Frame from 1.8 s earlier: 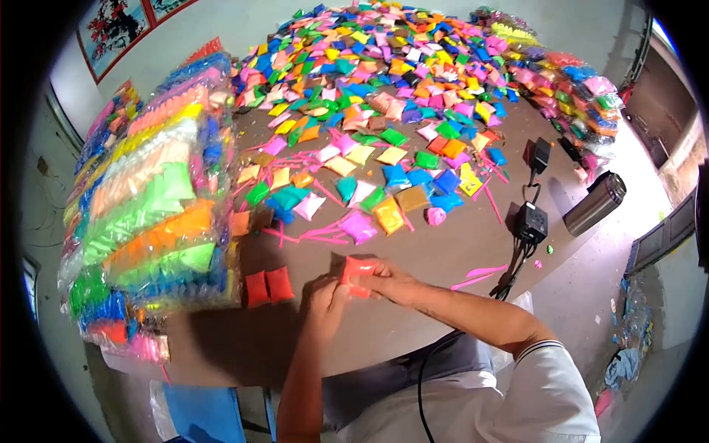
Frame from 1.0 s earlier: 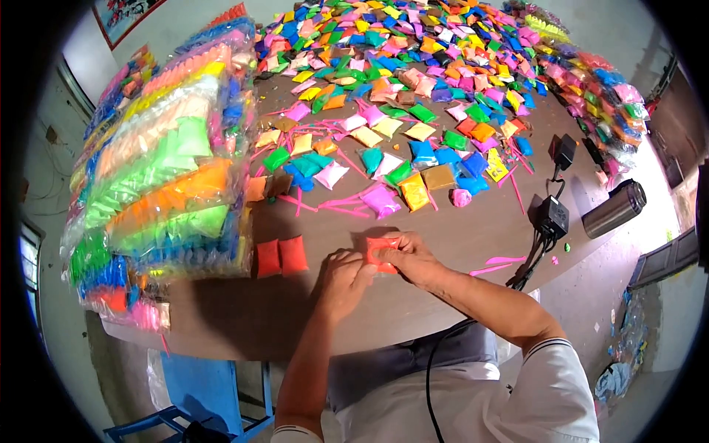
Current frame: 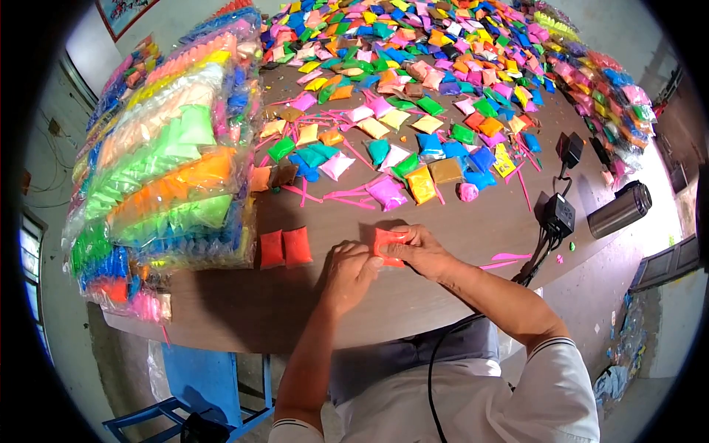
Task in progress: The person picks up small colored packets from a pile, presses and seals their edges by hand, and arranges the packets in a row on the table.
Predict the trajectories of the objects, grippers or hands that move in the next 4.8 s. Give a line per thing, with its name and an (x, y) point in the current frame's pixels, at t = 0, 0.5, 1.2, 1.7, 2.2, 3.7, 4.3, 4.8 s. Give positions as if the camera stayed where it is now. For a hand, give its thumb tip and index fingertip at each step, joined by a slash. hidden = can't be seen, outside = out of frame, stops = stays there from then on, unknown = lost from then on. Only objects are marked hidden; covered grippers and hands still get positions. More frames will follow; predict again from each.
red packet: (389, 246) (388, 245) (385, 244) (387, 248) (382, 247) (374, 243) (386, 245) (385, 248)
left hand: (380, 259)/(368, 271) (377, 256)/(369, 269) (374, 254)/(373, 264) (372, 253)/(372, 261) (366, 250)/(369, 257) (364, 251)/(371, 261) (368, 252)/(369, 265) (377, 260)/(370, 269)
right hand: (384, 246)/(381, 252) (394, 242)/(384, 248) (388, 252)/(373, 237) (379, 249)/(381, 251) (387, 250)/(380, 253) (403, 236)/(396, 237) (383, 253)/(379, 241) (380, 244)/(379, 250)

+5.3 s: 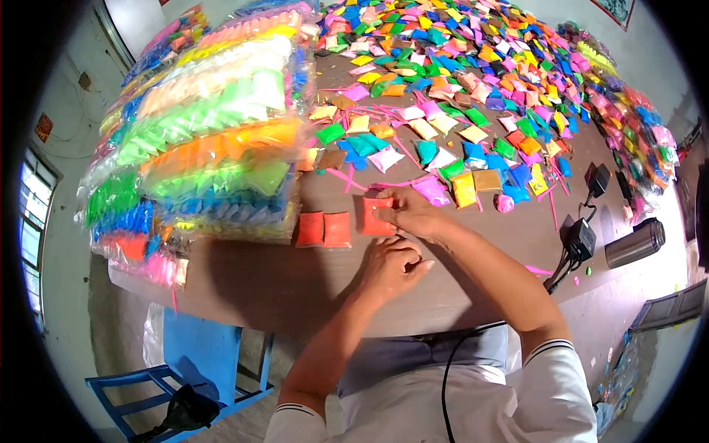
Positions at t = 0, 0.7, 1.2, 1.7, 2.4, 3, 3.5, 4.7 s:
red packet: (378, 216) (364, 228) stops
red packet: (515, 138) (515, 138) (515, 138) (516, 138) (471, 194) (434, 247) (434, 239) (433, 248)
left hand: (426, 264)/(414, 264) (429, 271)/(425, 266) (435, 268)/(422, 270) (434, 266)/(420, 269) (434, 267)/(420, 268) (437, 262)/(427, 260) (428, 255)/(417, 263) (434, 257)/(419, 262)
right hand: (373, 213)/(374, 207) (372, 228)/(369, 211) (484, 149)/(482, 145) (520, 141)/(520, 140) (487, 186)/(474, 191) (440, 248)/(434, 251) (437, 240)/(431, 239) (429, 249)/(429, 246)

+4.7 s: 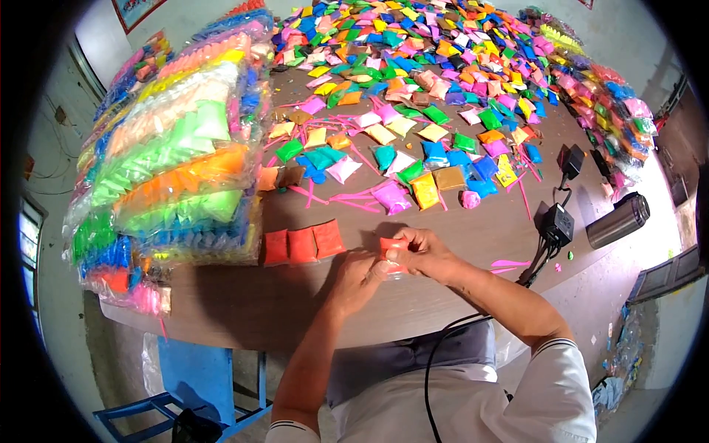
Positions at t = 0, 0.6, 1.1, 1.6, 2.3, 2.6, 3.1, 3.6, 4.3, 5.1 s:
red packet: (393, 255) (397, 260) (400, 265) (404, 268) (404, 263) (402, 261) (403, 259) (397, 243) (352, 231) (352, 233)
left hand: (393, 264)/(382, 270) (397, 271)/(383, 271) (394, 273)/(383, 273) (392, 273)/(385, 270) (396, 271)/(380, 273) (397, 272)/(376, 275) (391, 269)/(373, 274) (392, 274)/(374, 277) (395, 282)/(381, 281) (398, 285)/(382, 284)
right hand: (389, 257)/(389, 253) (404, 236)/(397, 246) (387, 240)/(375, 230) (458, 248)/(466, 250) (399, 259)/(395, 260) (398, 253)/(392, 254) (399, 266)/(390, 254) (392, 243)/(387, 242) (357, 228)/(353, 208) (356, 238)/(356, 225)

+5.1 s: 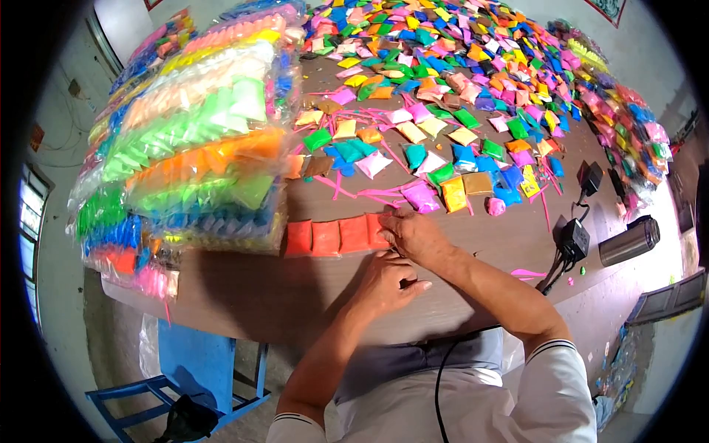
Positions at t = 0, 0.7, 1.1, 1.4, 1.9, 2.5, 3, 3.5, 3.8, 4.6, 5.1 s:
red packet: (554, 146) (554, 146) (554, 146) (550, 144) (556, 143) (537, 266) (464, 326) (463, 340) (470, 333) (468, 327) (469, 327)
left hand: (423, 286)/(407, 284) (429, 277)/(413, 284) (425, 270)/(414, 280) (424, 269)/(413, 279) (430, 268)/(422, 281) (430, 294)/(427, 297) (443, 329)/(462, 329) (470, 350)/(467, 343) (469, 349)/(467, 343) (458, 337)/(460, 336) (458, 337)/(460, 338)
right hand: (383, 236)/(384, 223) (467, 183)/(467, 181) (561, 154)/(563, 150) (552, 143)/(553, 141) (555, 145)/(561, 141) (545, 261)/(535, 255) (475, 337)/(477, 328) (465, 345)/(455, 335) (476, 326)/(467, 322) (488, 328)/(479, 329) (477, 337)/(468, 333)

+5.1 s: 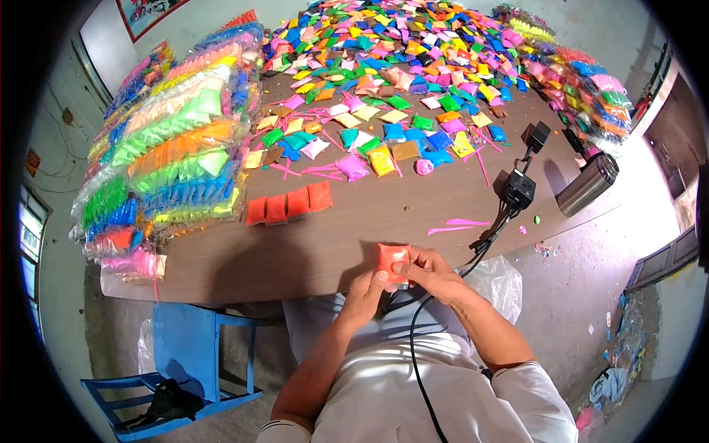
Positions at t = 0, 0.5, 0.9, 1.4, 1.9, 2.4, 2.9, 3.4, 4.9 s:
red packet: (392, 262) (396, 263) (394, 265) (395, 265) (393, 263) (393, 263) (396, 264) (372, 202) (343, 194)
left hand: (381, 271)/(393, 281) (385, 273)/(395, 280) (382, 272)/(393, 279) (375, 271)/(391, 278) (390, 277)/(399, 279) (389, 278)/(399, 284) (390, 277)/(398, 284) (390, 270)/(390, 287) (378, 229)/(378, 239)
right hand: (397, 268)/(390, 267) (394, 260)/(389, 263) (406, 263)/(390, 254) (391, 264)/(393, 265) (396, 259)/(391, 262) (390, 273)/(386, 274) (392, 259)/(388, 261) (374, 200)/(369, 196) (344, 191)/(346, 181)

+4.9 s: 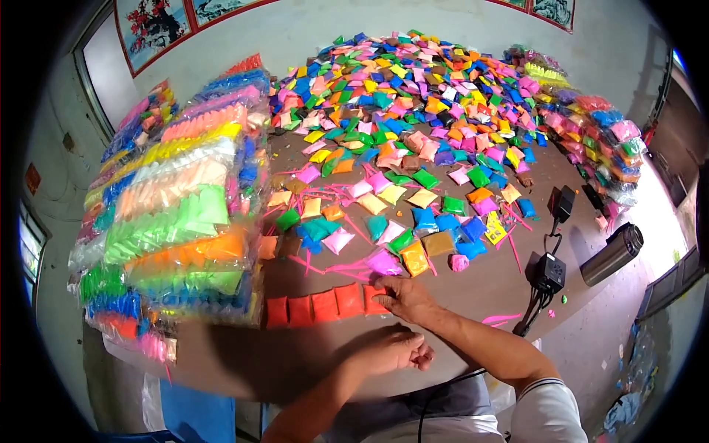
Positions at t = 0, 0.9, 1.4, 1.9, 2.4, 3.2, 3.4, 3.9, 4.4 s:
red packet: hidden hidden hidden (365, 125) (370, 127) (368, 132) (372, 131) (414, 222) (433, 331)
left hand: (418, 343)/(418, 354) (435, 346)/(437, 359) (422, 322)/(427, 339) (413, 309)/(420, 326) (410, 304)/(417, 321) (407, 304)/(415, 319) (403, 301)/(412, 316) (415, 321)/(428, 335) (424, 327)/(441, 346)
right hand: (378, 299)/(379, 286) (362, 147)/(369, 136) (333, 143)/(352, 131) (368, 126)/(370, 125) (369, 131)/(381, 131) (362, 139)/(367, 124) (366, 132)/(370, 127) (422, 226)/(418, 210) (445, 339)/(433, 316)

